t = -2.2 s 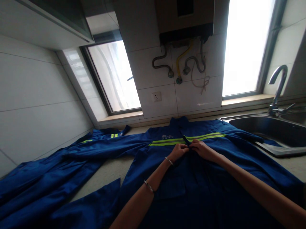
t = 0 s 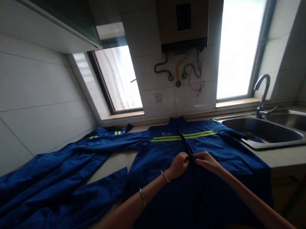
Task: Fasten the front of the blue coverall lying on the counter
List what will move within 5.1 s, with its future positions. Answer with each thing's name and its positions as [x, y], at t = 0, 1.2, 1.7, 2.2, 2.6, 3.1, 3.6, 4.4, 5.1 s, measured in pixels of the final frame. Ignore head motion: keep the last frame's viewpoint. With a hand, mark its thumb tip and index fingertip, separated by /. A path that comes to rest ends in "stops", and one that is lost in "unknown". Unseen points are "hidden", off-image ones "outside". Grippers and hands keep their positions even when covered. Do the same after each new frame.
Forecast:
left hand: [189, 161]/[192, 160] [189, 162]/[188, 156] [190, 162]/[186, 155] [189, 161]/[185, 155] [189, 161]/[184, 155] [192, 161]/[187, 152] [192, 158]/[185, 153] [188, 158]/[186, 154] [195, 174]/[191, 177]
right hand: [197, 162]/[192, 162] [192, 160]/[188, 160] [194, 162]/[190, 159] [194, 161]/[191, 162] [194, 162]/[193, 162] [194, 161]/[193, 162] [194, 160]/[191, 159] [201, 198]/[200, 193] [215, 200]/[214, 200]

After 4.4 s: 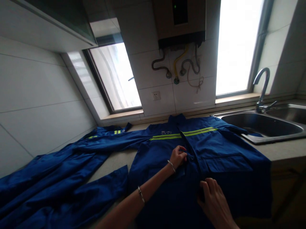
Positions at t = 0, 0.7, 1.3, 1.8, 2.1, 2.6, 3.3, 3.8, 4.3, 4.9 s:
left hand: [187, 154]/[186, 150] [195, 170]/[190, 173] [203, 187]/[206, 190] [197, 171]/[200, 162] [198, 170]/[196, 159] unknown
right hand: [201, 194]/[200, 188] [215, 195]/[214, 195] [223, 178]/[216, 172] [210, 163]/[202, 155] [208, 163]/[201, 154] [201, 169]/[194, 159] [202, 161]/[195, 158] [198, 166]/[192, 161] [199, 168]/[191, 160] [198, 166]/[193, 165]

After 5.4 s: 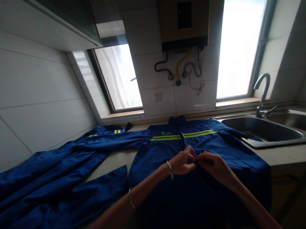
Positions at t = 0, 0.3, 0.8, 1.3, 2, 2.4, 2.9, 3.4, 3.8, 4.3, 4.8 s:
left hand: [196, 167]/[196, 158] [196, 157]/[193, 152] [194, 161]/[189, 152] [192, 161]/[190, 150] [193, 162]/[191, 152] [195, 165]/[196, 153] [194, 154]/[189, 150] [193, 163]/[194, 151] [191, 158]/[193, 151] [194, 155]/[192, 150] [192, 159]/[194, 158]
right hand: [199, 162]/[195, 160] [199, 157]/[196, 156] [198, 160]/[196, 154] [197, 163]/[194, 159] [198, 163]/[193, 154] [197, 163]/[192, 155] [195, 161]/[192, 148] [197, 159]/[194, 150] [197, 158]/[191, 151] [199, 157]/[196, 154] [197, 160]/[194, 159]

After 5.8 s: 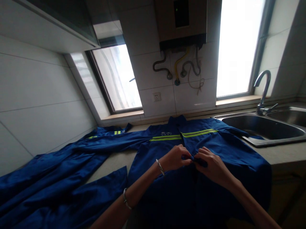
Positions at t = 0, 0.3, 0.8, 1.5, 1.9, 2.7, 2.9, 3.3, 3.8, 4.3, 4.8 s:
left hand: [192, 163]/[192, 160] [191, 160]/[192, 158] [190, 162]/[192, 160] [187, 164]/[193, 163] [191, 164]/[191, 163] [185, 161]/[191, 161] [188, 163]/[193, 163] [193, 164]/[193, 162] [192, 164]/[192, 161] [191, 159]/[193, 159] [185, 148]/[183, 152]
right hand: [197, 162]/[195, 162] [196, 161]/[192, 158] [194, 162]/[192, 158] [193, 163]/[193, 162] [195, 163]/[192, 162] [194, 161]/[191, 161] [195, 162]/[191, 162] [196, 162]/[193, 161] [195, 162]/[193, 160] [196, 158]/[195, 153] [201, 180]/[195, 162]

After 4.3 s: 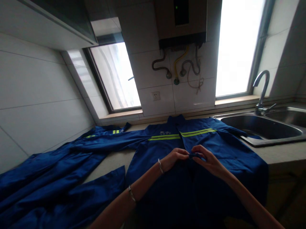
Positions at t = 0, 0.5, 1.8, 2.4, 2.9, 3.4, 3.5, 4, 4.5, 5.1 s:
left hand: [190, 159]/[191, 158] [184, 148]/[182, 152] [187, 145]/[181, 154] [210, 180]/[185, 176] [209, 200]/[202, 186] [168, 166]/[180, 156] [165, 153]/[170, 152] [178, 160]/[179, 159] [201, 198]/[202, 193] [207, 205]/[209, 194]
right hand: [195, 158]/[193, 153] [200, 180]/[194, 162] [196, 185]/[197, 159] [213, 164]/[211, 161] [218, 162]/[222, 162] [225, 153]/[217, 143] [219, 157]/[215, 149] [201, 158]/[200, 149] [212, 164]/[199, 152] [209, 180]/[194, 158]

